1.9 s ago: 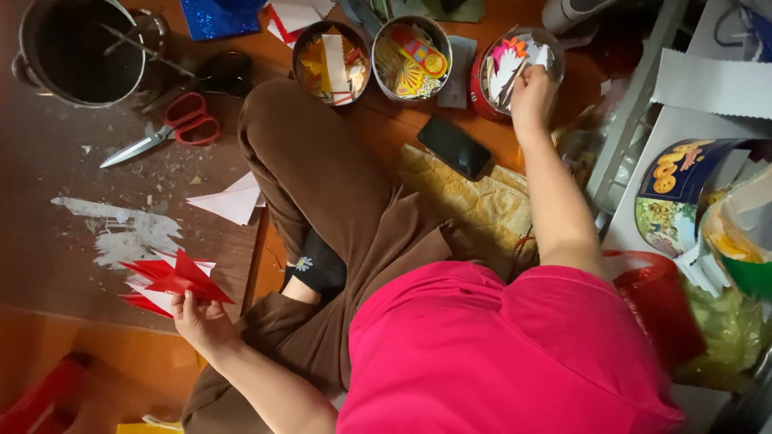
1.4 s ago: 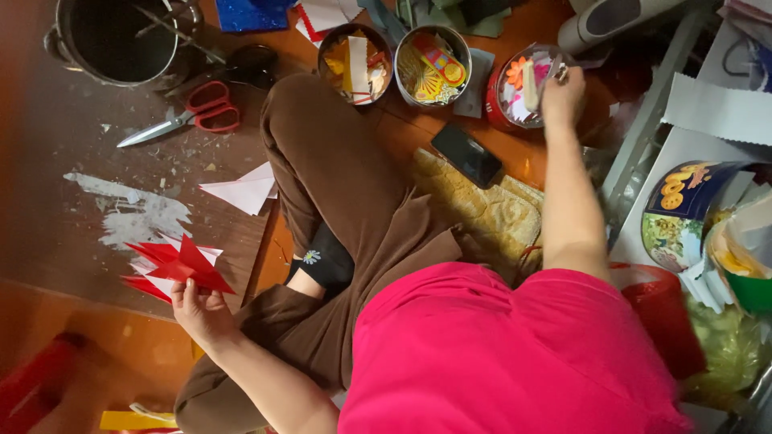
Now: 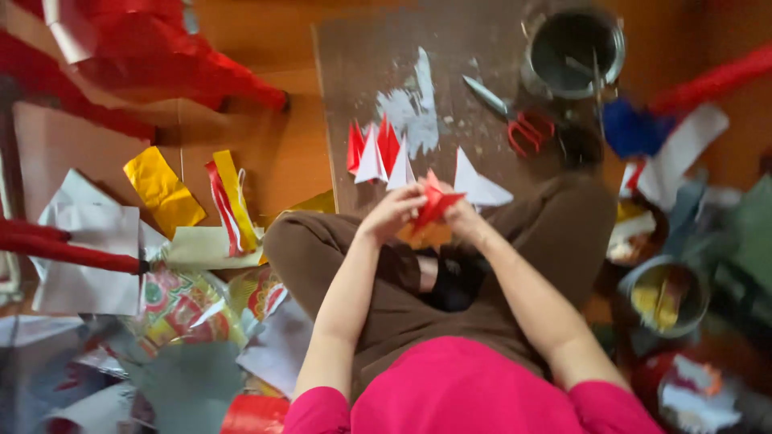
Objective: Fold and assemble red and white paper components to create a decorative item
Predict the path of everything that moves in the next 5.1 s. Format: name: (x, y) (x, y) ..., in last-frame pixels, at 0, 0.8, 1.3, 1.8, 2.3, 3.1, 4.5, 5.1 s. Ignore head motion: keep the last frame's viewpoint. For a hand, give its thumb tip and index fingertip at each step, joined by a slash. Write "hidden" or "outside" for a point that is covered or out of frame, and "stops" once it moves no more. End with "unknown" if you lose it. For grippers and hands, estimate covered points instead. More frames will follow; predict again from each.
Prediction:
small cream stapler: hidden (443, 190) (462, 190) (461, 191) (460, 191) (464, 207) (457, 190) (454, 187)
red and white folded paper: (434, 203) (412, 177) (432, 192) (432, 195) (429, 197) (437, 191) (446, 177) (429, 171)
left hand: (430, 200)/(430, 195) (406, 178)/(402, 176) (427, 192)/(415, 159) (433, 196)/(420, 179) (443, 199)/(431, 187) (425, 196)/(423, 189) (432, 198)/(431, 193) (412, 178)/(415, 182)
right hand: (430, 201)/(420, 184) (444, 184)/(439, 179) (441, 188)/(447, 180) (437, 192)/(443, 184) (436, 191)/(441, 180) (453, 178)/(457, 175) (434, 191)/(438, 178) (453, 177)/(446, 167)

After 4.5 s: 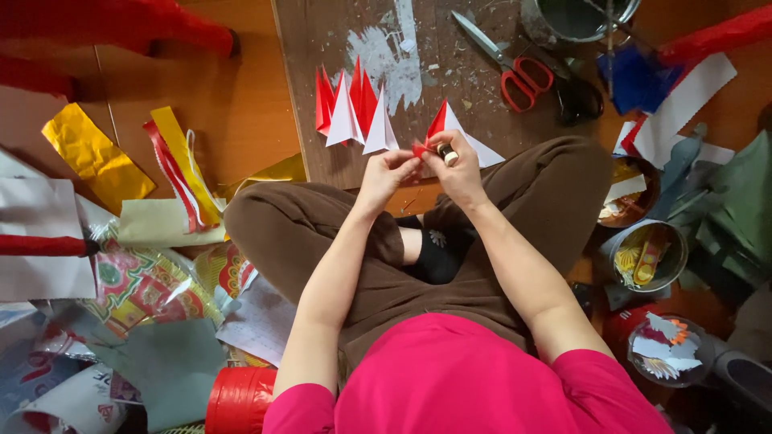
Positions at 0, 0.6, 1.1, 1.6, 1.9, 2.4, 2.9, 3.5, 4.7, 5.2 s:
small cream stapler: (448, 154) (444, 150) (425, 154) (452, 137) (474, 140) (447, 150) (419, 160) (415, 167) (401, 152) (428, 156)
red and white folded paper: (432, 133) (413, 125) (437, 142) (407, 119) (415, 131) stops
red and white folded paper: (381, 127) (381, 127) (381, 127) (381, 127) (381, 127) (367, 139) (334, 174) (324, 164) (310, 169) (373, 169)
left hand: (419, 161)/(417, 155) (397, 138)/(399, 142) (411, 144)/(417, 140) (381, 139)/(386, 139) (392, 151)/(395, 152) (365, 151)/(369, 149) (380, 147)/(371, 130) (371, 134)/(336, 111) (340, 129)/(321, 116) (383, 139)/(386, 132)
right hand: (421, 155)/(426, 141) (444, 139)/(435, 127) (420, 156)/(425, 156) (461, 119)/(450, 110) (462, 143)/(463, 135) (391, 177)/(386, 152) (406, 127)/(389, 122) (405, 122)/(383, 122) (390, 150)/(384, 127) (407, 120)/(410, 116)

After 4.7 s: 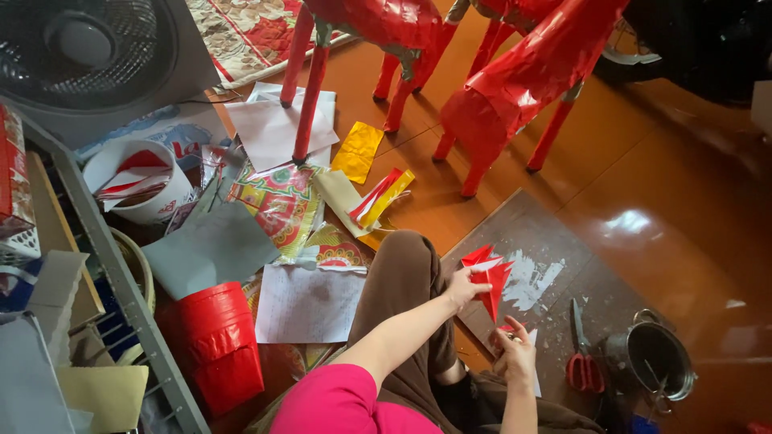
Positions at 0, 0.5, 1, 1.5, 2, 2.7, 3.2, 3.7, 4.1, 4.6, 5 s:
small cream stapler: (503, 339) (515, 362) (511, 370) hidden hidden (522, 346) hidden hidden hidden (539, 373) (525, 369)
red and white folded paper: (492, 285) (517, 325) (537, 325) (538, 323) (536, 326) (528, 308) (532, 314) (553, 337) (530, 328) (535, 320) (535, 320)
left hand: (492, 287)/(488, 270) (510, 320)/(513, 319) (518, 316)/(518, 320) (513, 332)/(518, 324) (517, 325)/(524, 310) (509, 308)/(509, 313) (508, 306)/(511, 307) (515, 322)/(524, 322) (498, 319)/(502, 321) (485, 259)/(491, 257) (479, 260)/(477, 258)
right hand: (500, 330)/(508, 316) (527, 328)/(529, 329) (536, 339)/(535, 340) (516, 337)/(519, 337) (512, 335)/(521, 332) (541, 332)/(530, 326) (515, 323)/(507, 328) (510, 331)/(512, 337) (530, 336)/(528, 341) (567, 352)/(560, 356) (548, 345)/(536, 349)

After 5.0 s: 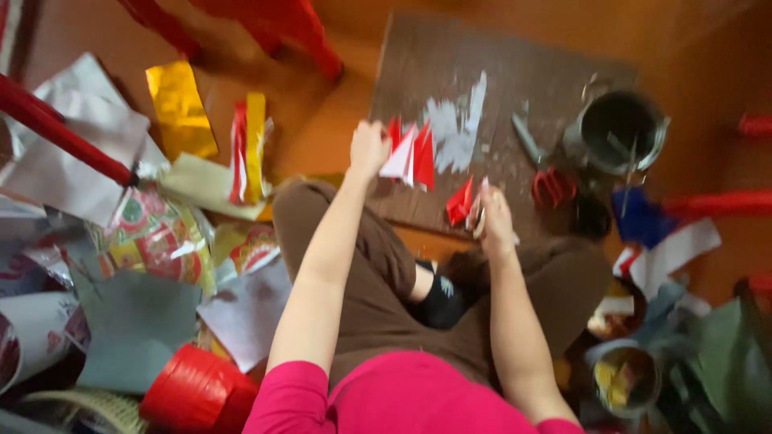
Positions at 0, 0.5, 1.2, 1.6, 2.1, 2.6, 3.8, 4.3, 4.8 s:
small cream stapler: (479, 217) (453, 78) hidden hidden (445, 219) (443, 225) hidden hidden (461, 201)
red and white folded paper: (399, 158) (397, 150) (381, 134) (441, 163) (453, 190) (449, 195) (441, 216) (446, 207) (468, 188)
left hand: (386, 137)/(384, 136) (408, 142)/(402, 143) (403, 156)/(406, 135) (419, 162)/(429, 163) (416, 186)/(421, 184) (414, 181)/(419, 182) (429, 203)/(433, 195) (429, 198)/(432, 172) (425, 192)/(426, 197)
right hand: (489, 183)/(481, 192) (432, 72)/(461, 13) (437, 105)/(430, 96) (438, 169)/(440, 158) (454, 189)/(455, 183) (451, 194)/(453, 188) (433, 216)/(432, 211) (439, 208)/(440, 204) (446, 202)/(458, 178)

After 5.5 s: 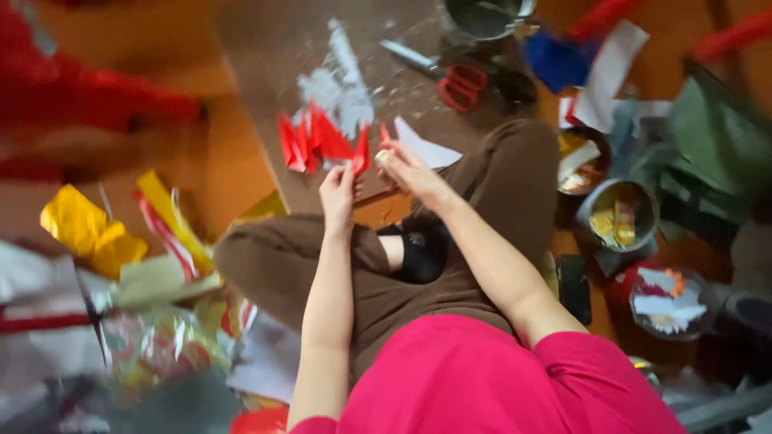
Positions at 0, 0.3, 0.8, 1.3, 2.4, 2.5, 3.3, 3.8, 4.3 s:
small cream stapler: (385, 159) (380, 171) hidden hidden (390, 160) (399, 164) (400, 172) (402, 175) (362, 171)
red and white folded paper: (359, 154) (380, 152) (398, 155) (382, 162) (363, 145) stops
red and white folded paper: (330, 136) (330, 136) (330, 136) (330, 136) (330, 136) (330, 136) (330, 136) (314, 140) (347, 153)
left hand: (349, 164)/(353, 171) (360, 169)/(364, 170) (361, 168)/(366, 166) (357, 175)/(361, 178) outside outside (265, 130)/(269, 128) (331, 159)/(322, 158) (345, 165)/(343, 155)
right hand: (382, 152)/(381, 144) (374, 176)/(378, 170) (373, 172)/(380, 168) (379, 166)/(387, 164) (386, 139)/(380, 139) (395, 145)/(390, 145) (393, 144)/(390, 143) (381, 145)/(389, 144) (357, 177)/(340, 158)

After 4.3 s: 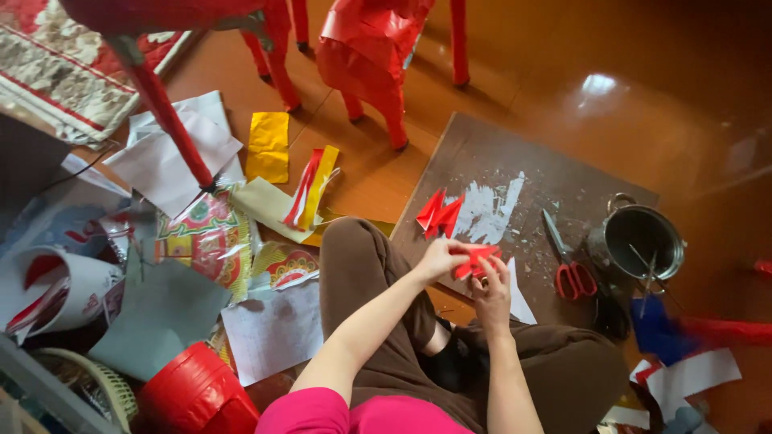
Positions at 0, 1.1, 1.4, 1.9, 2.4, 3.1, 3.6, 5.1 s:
small cream stapler: (480, 278) (487, 313) (493, 307) (497, 286) (509, 295) hidden hidden (496, 320)
red and white folded paper: (476, 258) (481, 278) (477, 279) (474, 277) (479, 266) (497, 280) (487, 265) (494, 284)
left hand: (468, 264)/(472, 256) (481, 263)/(482, 264) (487, 271)/(486, 263) (485, 265)/(494, 251) (467, 269)/(467, 272) (473, 267)/(480, 268) (464, 258)/(466, 258) (452, 235)/(449, 225)
right hand: (470, 278)/(477, 258) (501, 274)/(500, 272) (488, 280)/(492, 277) (483, 286)/(486, 275) (534, 267)/(535, 262) (478, 277)/(480, 283) (487, 269)/(490, 271) (502, 285)/(501, 289)

